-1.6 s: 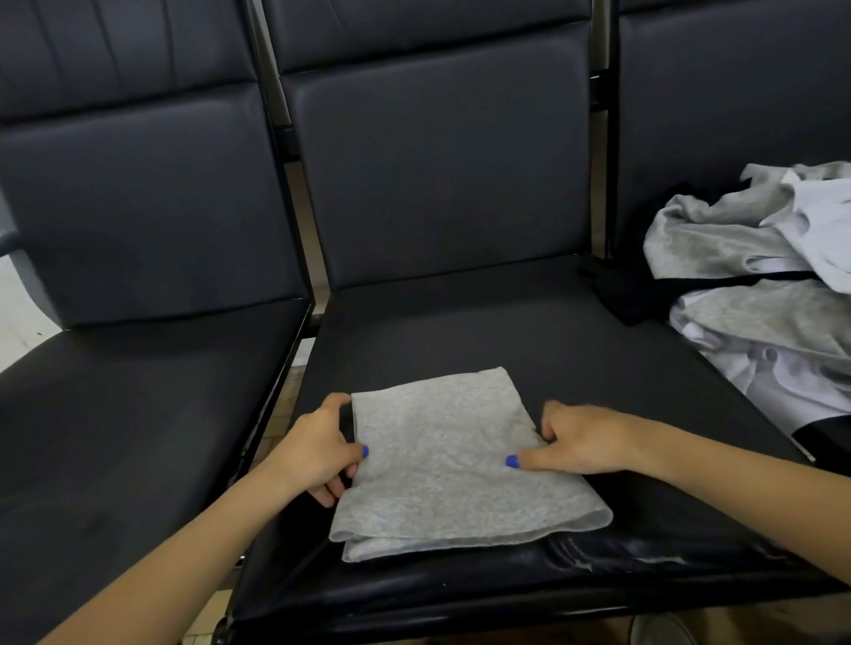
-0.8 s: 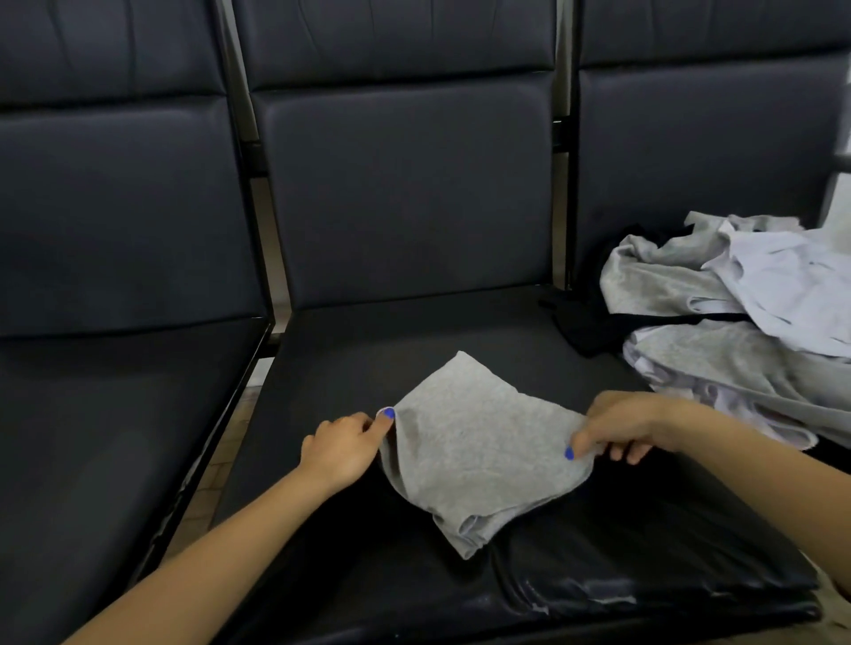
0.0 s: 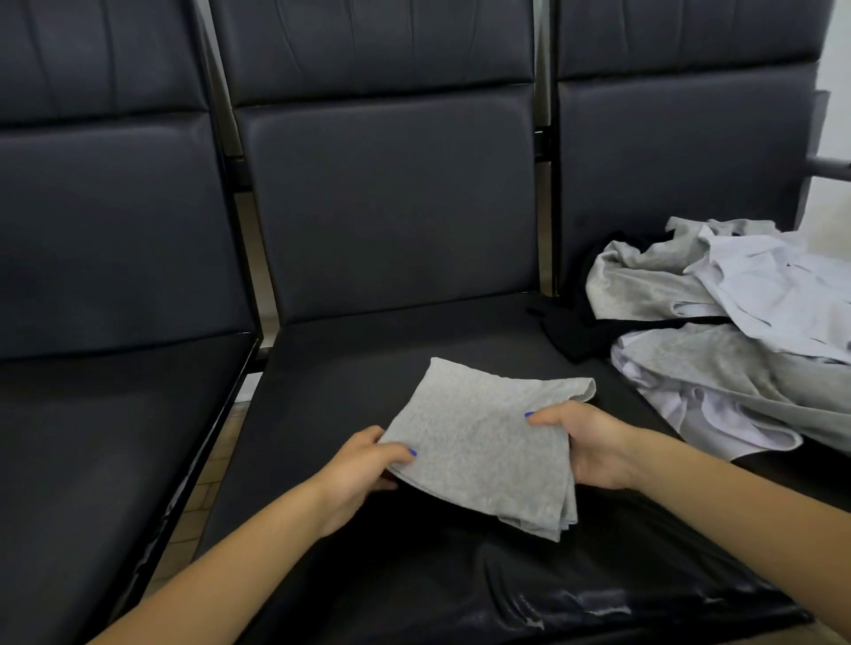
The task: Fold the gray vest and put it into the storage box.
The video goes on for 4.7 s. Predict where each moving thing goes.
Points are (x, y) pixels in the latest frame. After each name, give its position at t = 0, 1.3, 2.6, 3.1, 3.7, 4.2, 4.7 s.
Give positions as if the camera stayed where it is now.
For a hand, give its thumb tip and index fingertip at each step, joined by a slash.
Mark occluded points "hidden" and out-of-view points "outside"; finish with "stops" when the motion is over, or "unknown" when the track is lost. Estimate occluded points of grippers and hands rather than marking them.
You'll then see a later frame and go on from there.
gray vest: (488, 446) (502, 447) (508, 404) outside outside outside outside
left hand: (422, 451)/(411, 448) (437, 459)/(440, 470) (427, 420)/(448, 431) outside outside outside outside
right hand: (525, 428)/(509, 425) (528, 428)/(529, 429) (574, 375)/(561, 388) outside outside outside outside

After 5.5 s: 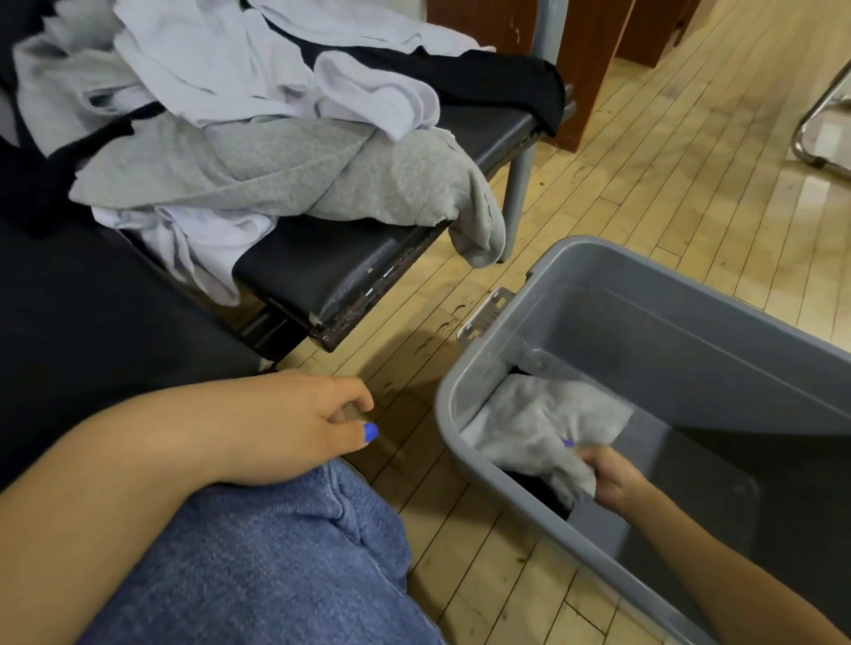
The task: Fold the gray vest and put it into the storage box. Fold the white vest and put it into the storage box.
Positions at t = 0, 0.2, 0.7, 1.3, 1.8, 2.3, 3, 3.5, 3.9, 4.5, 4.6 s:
gray vest: (545, 428) (542, 442) (537, 442) (543, 445) (529, 448) hidden hidden hidden hidden hidden hidden
white vest: (239, 64) (239, 64) (239, 64) (239, 64) (239, 64) (239, 64) outside outside outside outside outside
left hand: (384, 423)/(392, 405) (383, 420)/(395, 401) (378, 429)/(399, 394) (372, 435)/(397, 407) (371, 311)/(381, 330) outside outside outside outside outside outside
right hand: (567, 469)/(552, 451) (562, 496)/(556, 479) (556, 500)/(561, 495) (502, 477)/(514, 425) (474, 417)/(475, 409) outside/(19, 129) outside outside outside outside outside/(18, 436)

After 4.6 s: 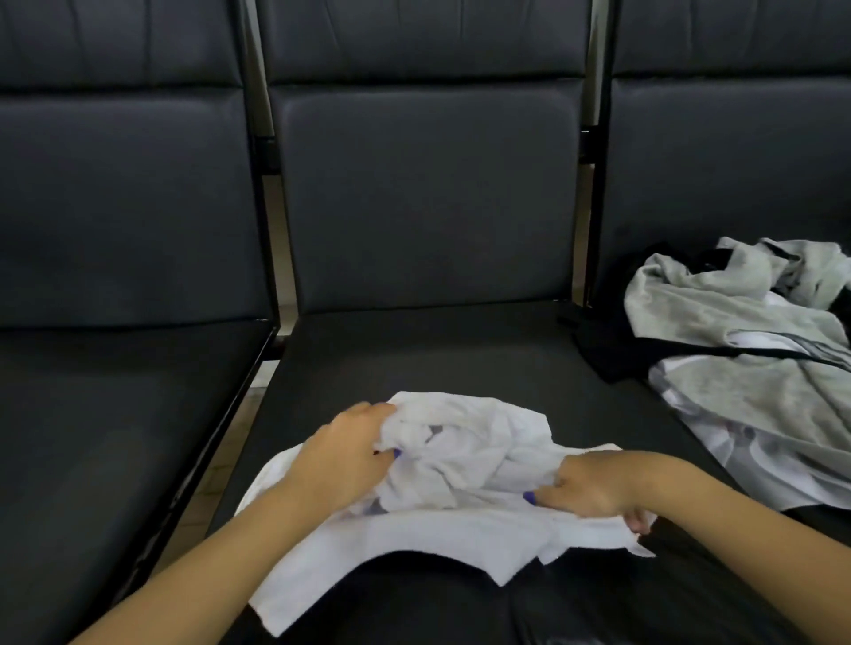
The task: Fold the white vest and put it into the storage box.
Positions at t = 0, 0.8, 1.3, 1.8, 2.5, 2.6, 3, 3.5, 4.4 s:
white vest: (445, 485) (428, 482) (501, 554) (511, 568) (505, 568) (503, 568) (507, 571) (503, 566) (500, 564)
left hand: (400, 434)/(395, 403) (373, 454)/(362, 393) (373, 622)/(418, 608) (493, 471)/(499, 448) (404, 368)/(418, 350) (400, 381)/(414, 344) (384, 380)/(401, 341) (371, 408)/(397, 401) (398, 392)/(407, 356)
right hand: (517, 490)/(571, 519) (607, 411)/(625, 385) (576, 401)/(569, 406) (501, 434)/(457, 413) (531, 413)/(535, 431) (536, 439)/(531, 444) (566, 448)/(573, 440) (603, 344)/(588, 379) (590, 370)/(546, 362)

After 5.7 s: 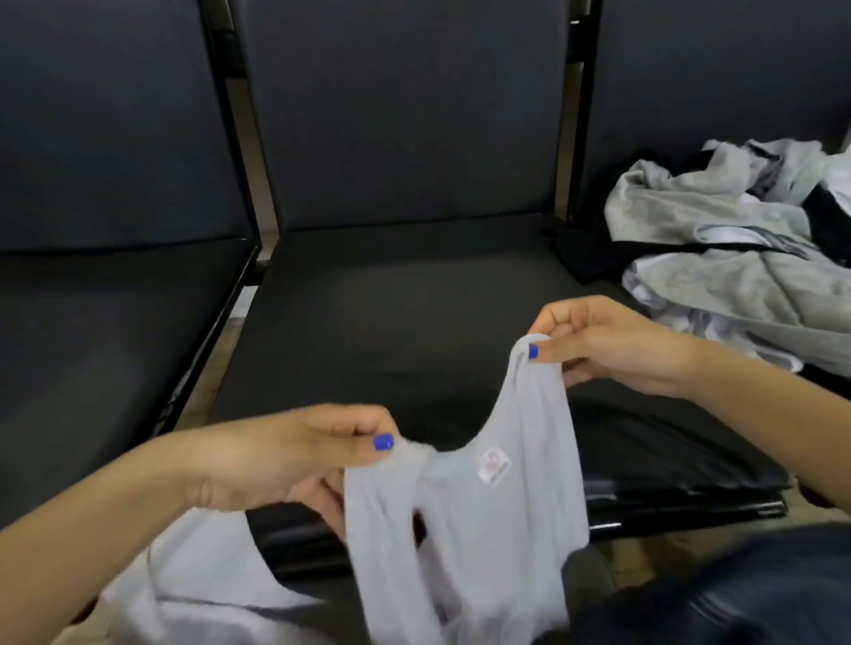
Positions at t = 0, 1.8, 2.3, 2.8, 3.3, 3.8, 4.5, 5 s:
white vest: (472, 545) (444, 457) (433, 462) (450, 482) (442, 476) (448, 488) (443, 452) (441, 359)
left hand: (402, 448)/(398, 463) (306, 213)/(312, 232) (259, 150)/(259, 198) (285, 198)/(265, 230) (336, 333)/(332, 334) (376, 383)/(367, 379) unknown
right hand: (521, 358)/(527, 355) (561, 231)/(550, 233) (506, 252)/(502, 257) (583, 244)/(577, 261) (522, 332)/(511, 333) (486, 378)/(505, 389) (458, 343)/(481, 312) (452, 256)/(466, 235)

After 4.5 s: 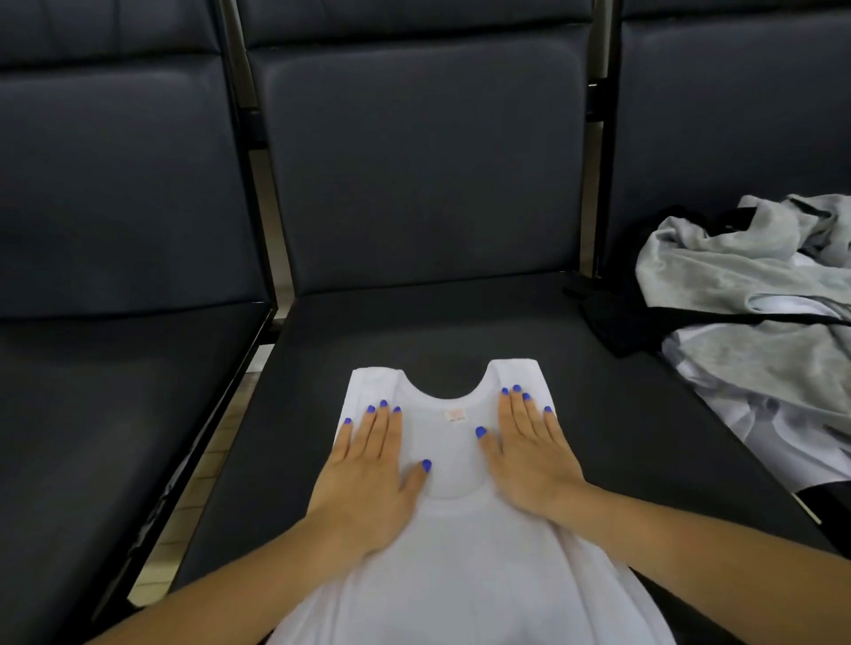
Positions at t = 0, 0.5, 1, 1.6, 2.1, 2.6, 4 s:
white vest: (465, 552) (462, 435) (462, 437) (471, 500) (466, 520) (462, 510) (493, 527)
right hand: (480, 422)/(505, 383) (472, 322)/(486, 296) (462, 295)/(479, 277) (590, 465)/(641, 476) (612, 435)/(627, 459) (624, 428)/(621, 362) (713, 489)/(692, 448)

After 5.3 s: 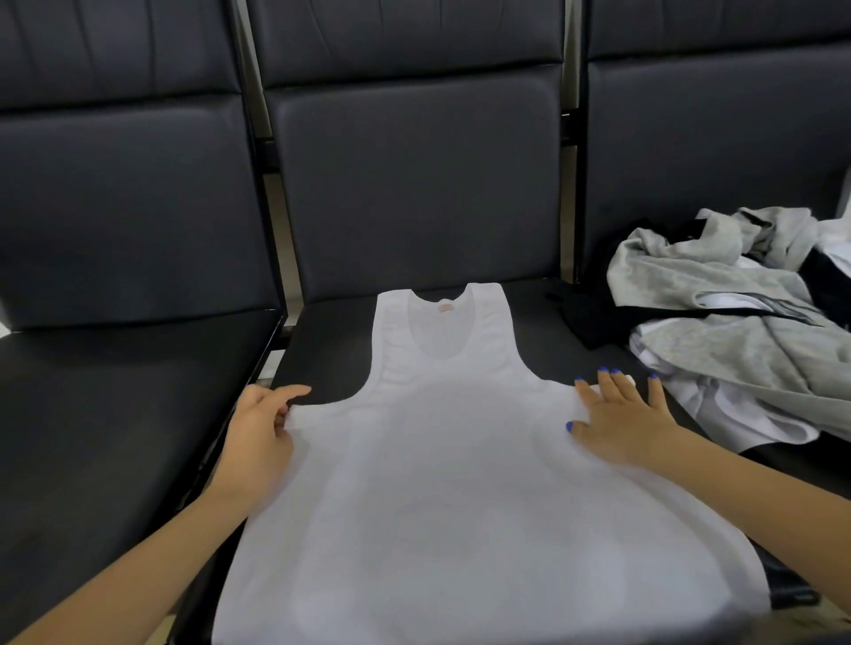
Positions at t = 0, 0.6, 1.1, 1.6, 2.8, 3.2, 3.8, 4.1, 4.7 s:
white vest: (465, 485) (458, 451) (451, 420) (453, 408) (471, 535) (473, 556) (472, 554) (475, 538) (474, 521)
left hand: (267, 435)/(303, 392) (342, 352)/(339, 330) (401, 317)/(387, 324) (391, 267)/(390, 261) (401, 513)/(389, 495) (392, 533)/(367, 529) (334, 478)/(341, 496) (295, 411)/(273, 409) (284, 390)/(264, 359)
right hand: (569, 416)/(577, 371) (511, 350)/(516, 347) (486, 305)/(495, 304) (505, 268)/(505, 258) (524, 472)/(550, 478) (571, 502)/(578, 495) (567, 504)/(569, 507) (593, 379)/(617, 376) (627, 358)/(629, 345)

